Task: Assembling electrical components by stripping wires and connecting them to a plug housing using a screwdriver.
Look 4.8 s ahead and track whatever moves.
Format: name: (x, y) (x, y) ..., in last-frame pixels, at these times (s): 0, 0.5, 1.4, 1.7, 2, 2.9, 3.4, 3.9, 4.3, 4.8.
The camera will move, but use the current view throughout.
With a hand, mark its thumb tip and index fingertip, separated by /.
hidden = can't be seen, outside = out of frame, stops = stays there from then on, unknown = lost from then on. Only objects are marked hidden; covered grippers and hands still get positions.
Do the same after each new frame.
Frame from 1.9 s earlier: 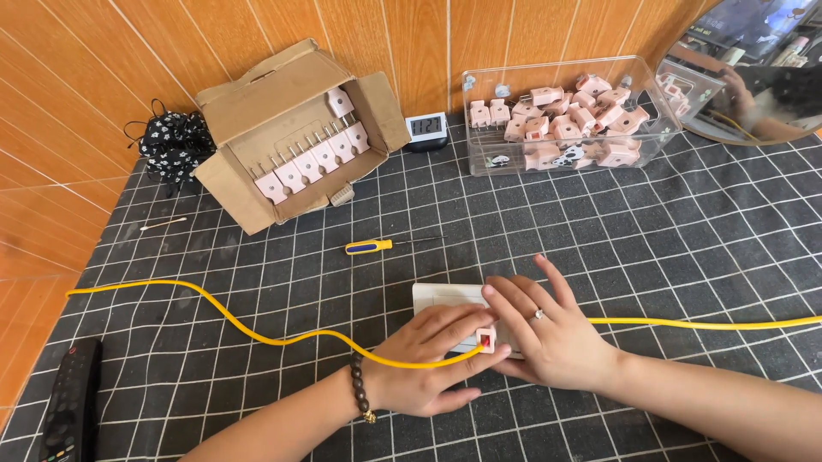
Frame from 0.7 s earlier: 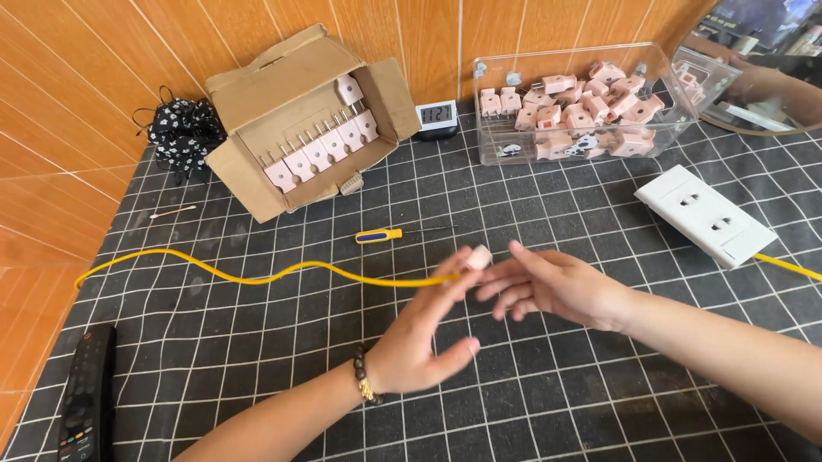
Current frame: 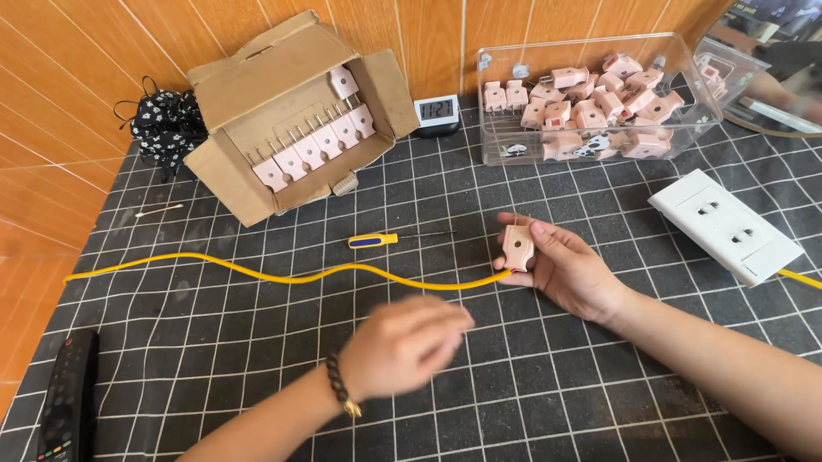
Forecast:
yellow and blue screwdriver: (389, 239) (393, 244) (416, 293) (421, 287) (420, 283) (417, 283) (420, 290) (420, 279) stops
pink plug housing: (518, 248) (509, 262) (500, 260) (498, 267) stops
left hand: (454, 336)/(468, 322) (382, 257)/(396, 231) (416, 303)/(441, 288) (410, 295)/(428, 282) (416, 290)/(430, 267) (411, 284)/(425, 270) (414, 288)/(423, 278) (421, 288)/(428, 266) (414, 282)/(429, 268) (413, 280)/(424, 269)
right hand: (532, 226)/(497, 217) (519, 244)/(487, 234) (514, 254)/(485, 238) (502, 271)/(488, 245) stops

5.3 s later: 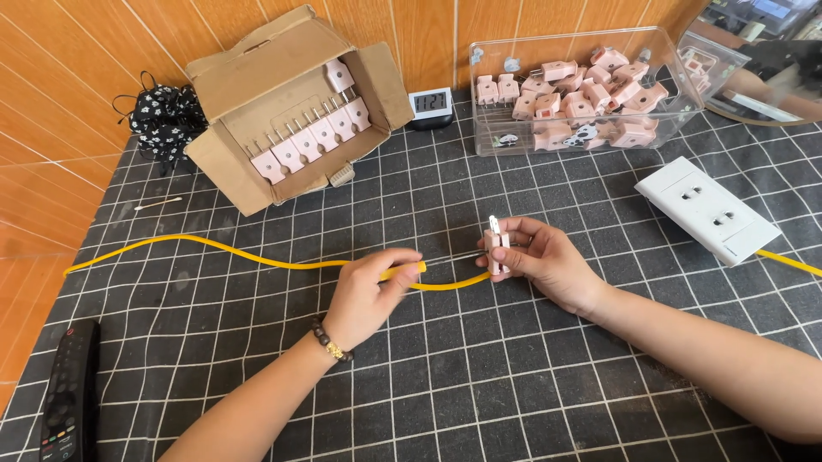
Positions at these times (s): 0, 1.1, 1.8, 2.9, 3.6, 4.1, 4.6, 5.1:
yellow and blue screwdriver: (416, 267) (416, 265) (406, 249) (406, 271) (419, 305) (397, 285) (413, 300) (412, 291)
yellow cable with wired end: (283, 264) (283, 266) (283, 266) (285, 289) (284, 293) (279, 304) (277, 295) (279, 272)
pink plug housing: (497, 253) (498, 253) (511, 251) (500, 260) (499, 257) (527, 219) (529, 211) (529, 211)
left hand: (410, 264)/(419, 257) (412, 267)/(420, 253) (403, 255)/(412, 236) (418, 272)/(427, 248) (446, 304)/(448, 294) (425, 275)/(433, 261) (438, 294)/(442, 279) (431, 291)/(433, 258)
right hand: (491, 250)/(487, 229) (491, 251)/(487, 230) (496, 244)/(491, 239) (512, 239)/(466, 241) (506, 243)/(473, 230) (510, 230)/(508, 197) (508, 231)/(495, 248) (503, 249)/(491, 235)

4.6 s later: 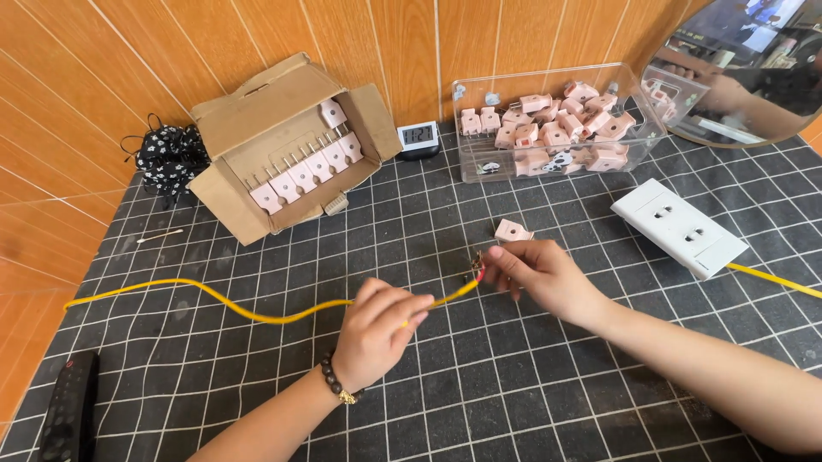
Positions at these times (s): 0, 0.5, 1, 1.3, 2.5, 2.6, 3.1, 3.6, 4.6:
yellow and blue screwdriver: (403, 321) (402, 312) (403, 292) (404, 296) (406, 295) (409, 297) (410, 291) (428, 327) (432, 342)
yellow cable with wired end: (272, 320) (274, 298) stops
left hand: (427, 315)/(430, 299) (421, 312)/(421, 280) (406, 300)/(418, 289) (401, 301)/(418, 296) (398, 288)/(410, 282) (402, 293)/(410, 284) (406, 296)/(418, 282) (427, 330)/(426, 314) (430, 332)/(434, 322)
right hand: (491, 252)/(481, 269) (488, 270)/(477, 256) stops

